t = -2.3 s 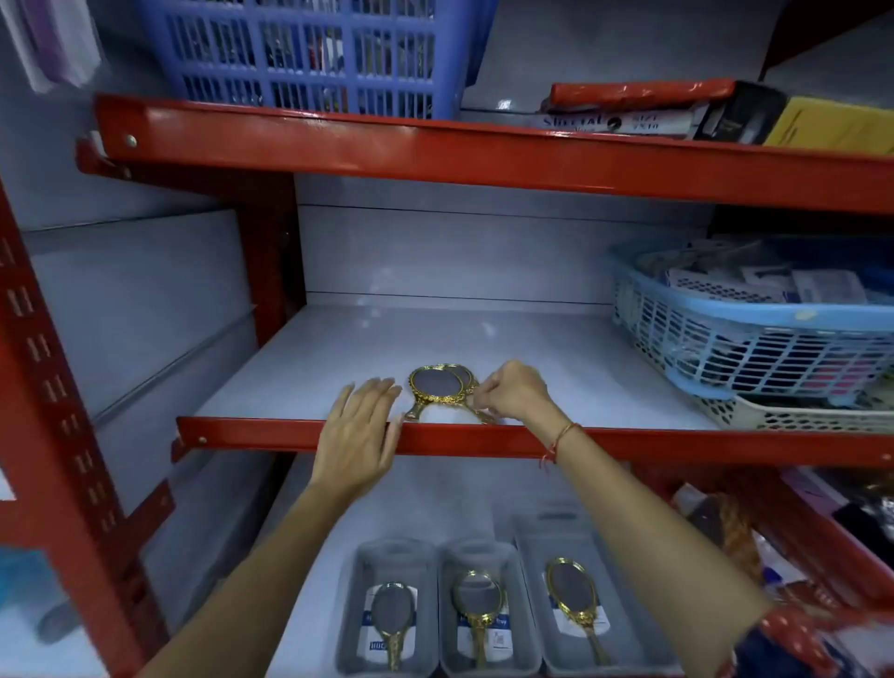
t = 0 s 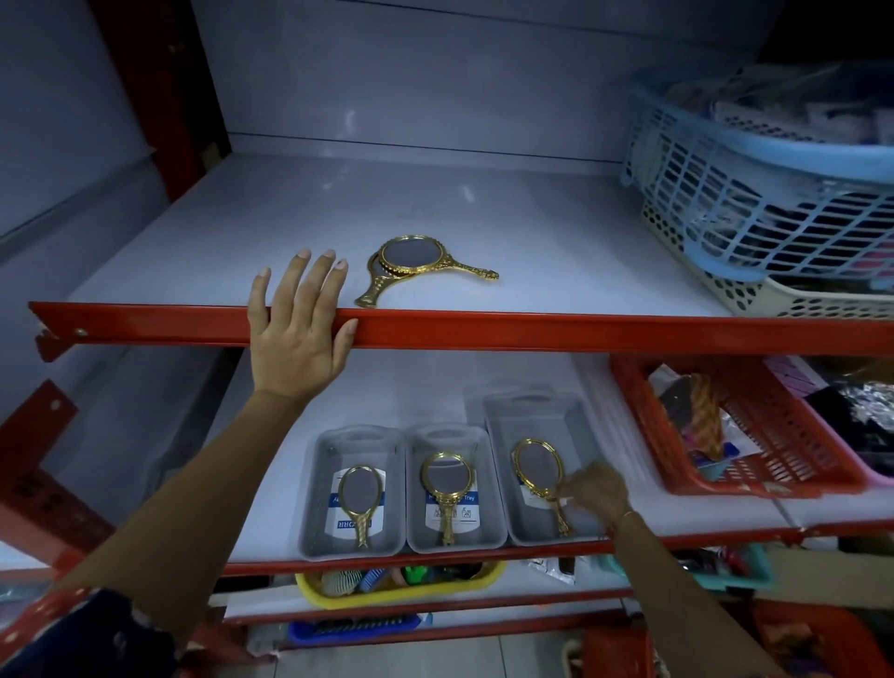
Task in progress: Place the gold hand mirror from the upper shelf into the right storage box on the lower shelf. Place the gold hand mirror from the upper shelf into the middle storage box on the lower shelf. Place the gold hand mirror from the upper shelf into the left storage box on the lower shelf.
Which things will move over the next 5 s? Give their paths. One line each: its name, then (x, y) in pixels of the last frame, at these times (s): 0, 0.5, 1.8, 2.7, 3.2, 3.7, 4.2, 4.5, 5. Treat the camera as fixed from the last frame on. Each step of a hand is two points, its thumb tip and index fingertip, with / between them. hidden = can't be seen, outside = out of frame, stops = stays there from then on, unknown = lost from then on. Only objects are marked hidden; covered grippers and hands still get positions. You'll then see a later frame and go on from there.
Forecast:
round gold hand mirror: (423, 257) (423, 257) (433, 240) (437, 462) (442, 481) stops
right hand: (552, 490)/(563, 497) (472, 347)/(473, 341) (460, 299)/(461, 283) (449, 496)/(460, 486) (459, 511)/(462, 512) (437, 410)/(437, 397) (438, 266)/(437, 252) (420, 258)/(416, 251) (408, 290)/(432, 279)

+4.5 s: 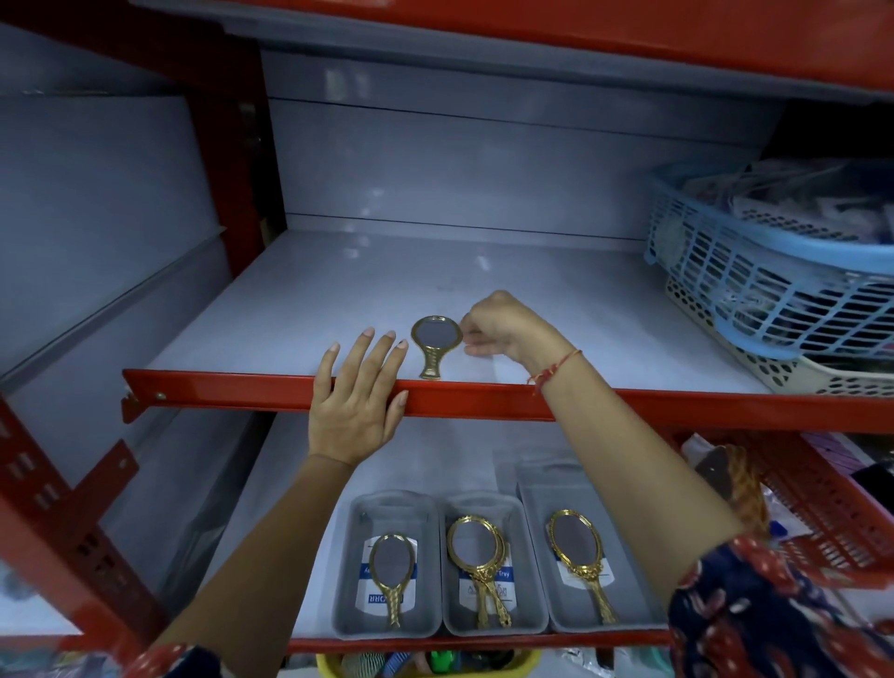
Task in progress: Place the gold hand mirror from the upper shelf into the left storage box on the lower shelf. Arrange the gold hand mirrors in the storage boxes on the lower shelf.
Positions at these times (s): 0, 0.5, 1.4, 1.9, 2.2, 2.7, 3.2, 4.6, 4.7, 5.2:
small oval gold hand mirror: (436, 340) (441, 341) (427, 422) (408, 558) (392, 565) stops
left hand: (401, 378)/(392, 332) (400, 377)/(391, 333) (348, 443)/(334, 382) (359, 531)/(349, 484) (340, 519)/(377, 542) (342, 533)/(375, 550) (347, 524)/(385, 537) (456, 512)/(479, 549) (462, 515)/(482, 548) (457, 525)/(481, 568)
right hand: (467, 331)/(462, 325) (454, 360)/(477, 350) (449, 471)/(449, 445) (411, 598)/(420, 587) (405, 589)/(404, 587) (410, 585)/(408, 578) (404, 568)/(401, 567) (497, 555)/(493, 567) (493, 560)/(494, 568) (488, 568)/(485, 591)

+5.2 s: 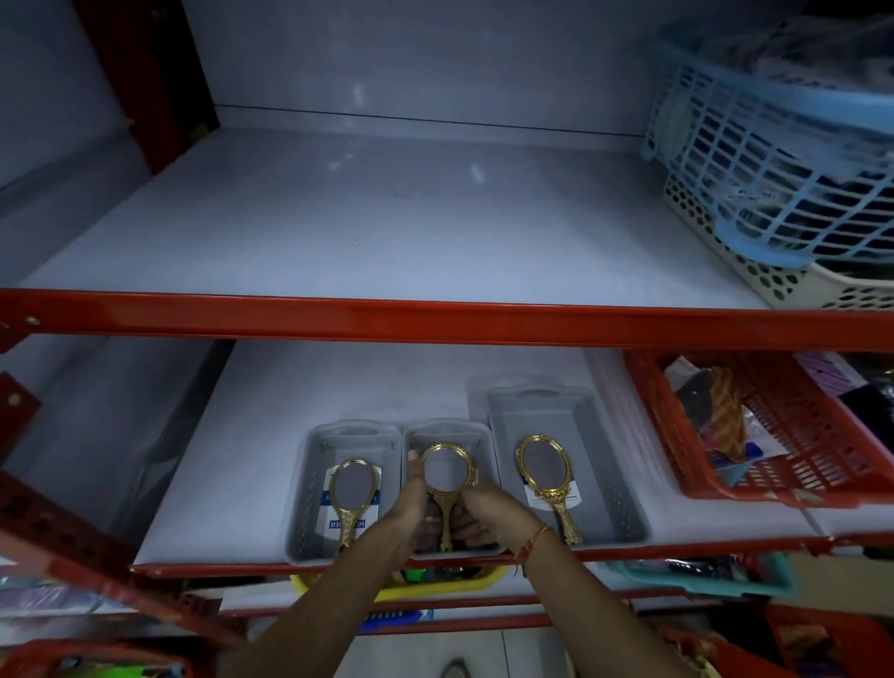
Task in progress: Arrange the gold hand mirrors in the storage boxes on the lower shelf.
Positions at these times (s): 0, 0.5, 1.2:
left hand: (416, 454)/(444, 493) (455, 427)/(483, 453) (548, 458)/(575, 501)
right hand: (450, 495)/(446, 516) (506, 457)/(504, 468) (574, 493)/(569, 508)

